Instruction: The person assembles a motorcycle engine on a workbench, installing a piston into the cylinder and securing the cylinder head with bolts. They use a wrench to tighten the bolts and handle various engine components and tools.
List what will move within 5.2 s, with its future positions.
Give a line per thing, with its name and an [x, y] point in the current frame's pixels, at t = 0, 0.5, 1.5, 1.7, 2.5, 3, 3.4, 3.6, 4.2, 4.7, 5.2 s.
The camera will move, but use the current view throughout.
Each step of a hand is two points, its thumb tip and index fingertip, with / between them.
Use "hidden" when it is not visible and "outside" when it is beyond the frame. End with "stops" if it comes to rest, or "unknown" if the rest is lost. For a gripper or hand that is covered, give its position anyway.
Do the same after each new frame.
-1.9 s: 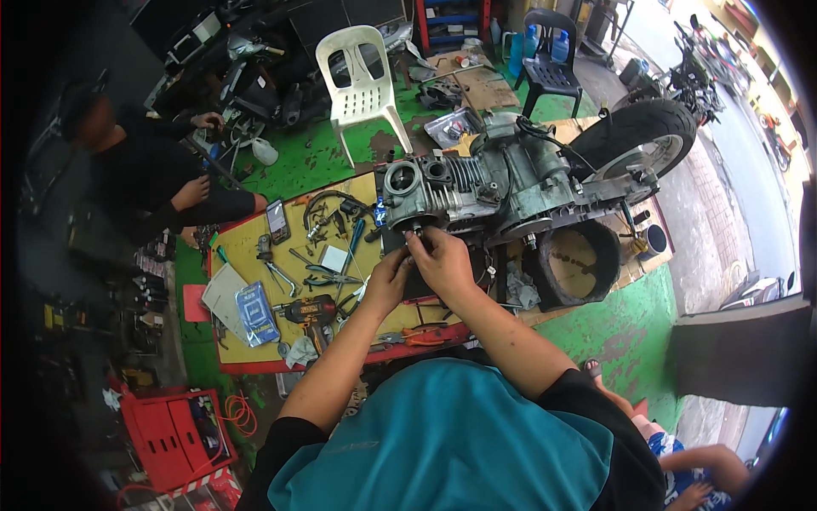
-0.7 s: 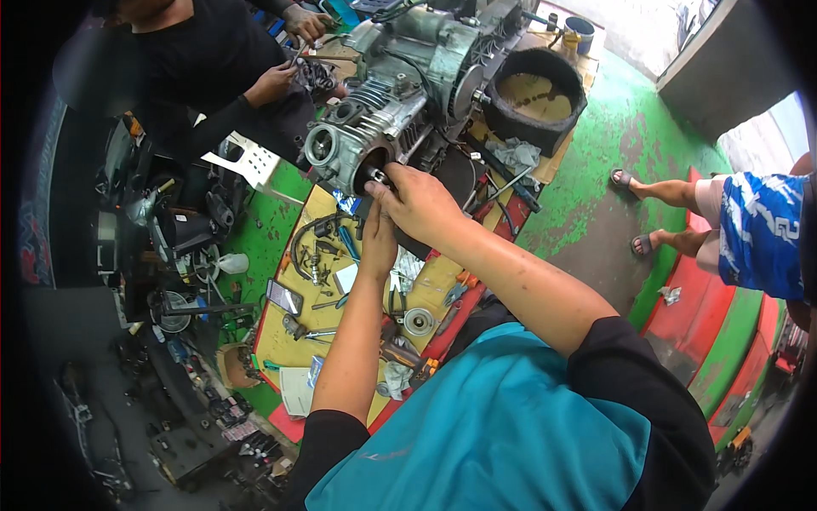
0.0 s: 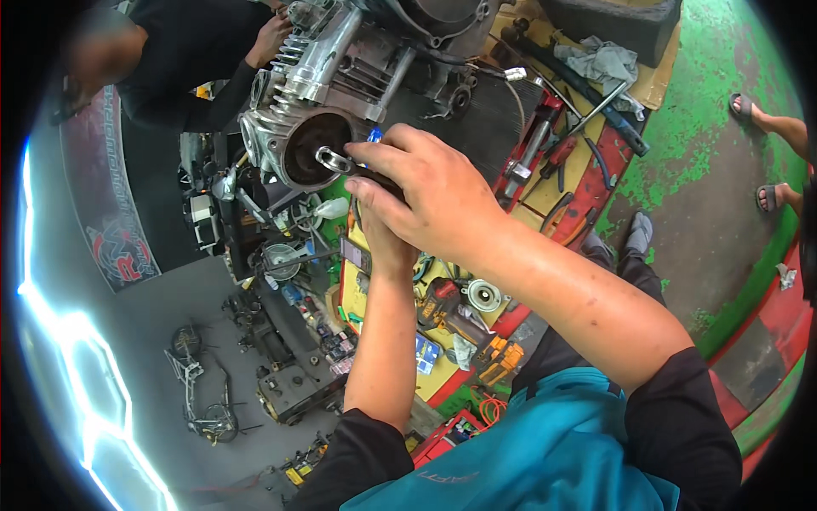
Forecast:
steel flex-head socket wrench: [373, 180] [346, 184] [351, 183] [346, 183] [343, 180] [345, 179] [368, 178] [373, 177] [376, 173] [366, 172] [361, 179]
left hand: [354, 184]/[391, 167] [340, 203]/[378, 170] [321, 202]/[376, 152] [328, 209]/[375, 159] [365, 211]/[383, 171] [383, 210]/[388, 174] [416, 205]/[405, 176] [422, 203]/[410, 175] [424, 203]/[410, 179] [402, 186]/[400, 162] [333, 183]/[377, 136]
right hand: [361, 192]/[363, 152] [337, 186]/[342, 150] [369, 155]/[371, 155] [351, 167]/[363, 166] [330, 185]/[351, 186] [334, 185]/[353, 185] [351, 184]/[364, 183] [357, 179]/[372, 183] [358, 181]/[365, 180] [328, 177]/[366, 171] [362, 132]/[368, 168]

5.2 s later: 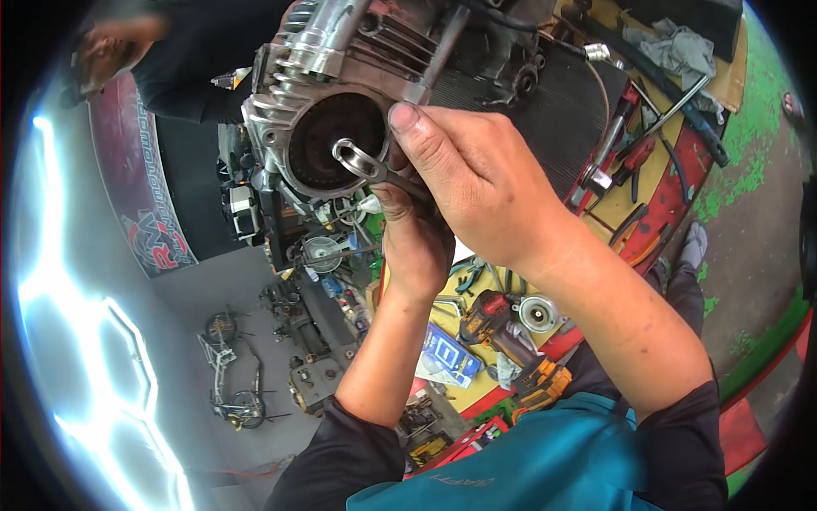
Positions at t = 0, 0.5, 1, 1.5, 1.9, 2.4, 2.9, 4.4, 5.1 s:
steel flex-head socket wrench: [398, 181] [386, 182] [383, 186] [382, 184] [372, 179] [371, 174] [378, 180] [484, 149] [474, 174]
left hand: [361, 186]/[419, 126] [447, 201]/[425, 165] [442, 205]/[424, 170] [443, 206]/[422, 169] [446, 222]/[409, 171] [410, 199]/[421, 163] [470, 212]/[427, 162] [497, 182]/[518, 180] [498, 218]/[490, 194]
right hand: [395, 117]/[407, 167] [364, 195]/[400, 183] [360, 197]/[396, 187] [356, 192]/[398, 181] [342, 184]/[397, 182] [339, 180]/[397, 183] [350, 188]/[404, 183] [441, 134]/[478, 155] [417, 136]/[462, 140]

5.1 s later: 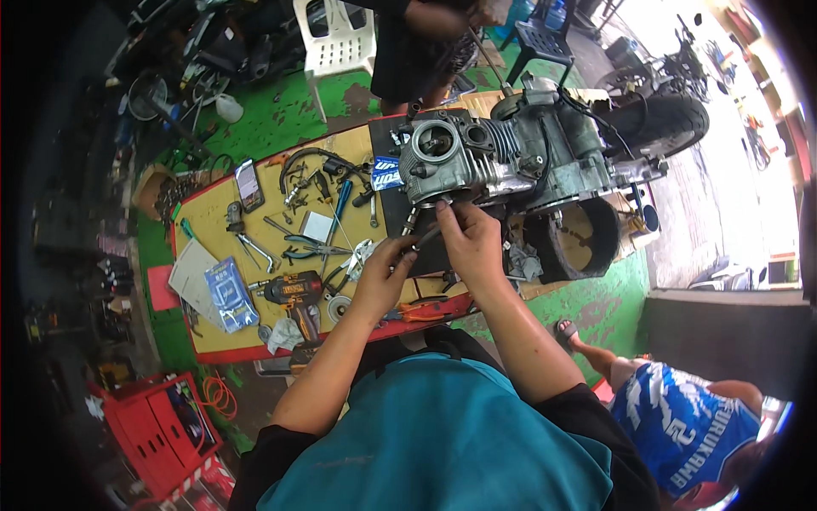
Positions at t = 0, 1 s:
steel flex-head socket wrench: [429, 234] [395, 232]
left hand: [412, 256]/[414, 242] [362, 255]/[358, 233]
right hand: [442, 206]/[443, 220] [460, 188]/[443, 196]

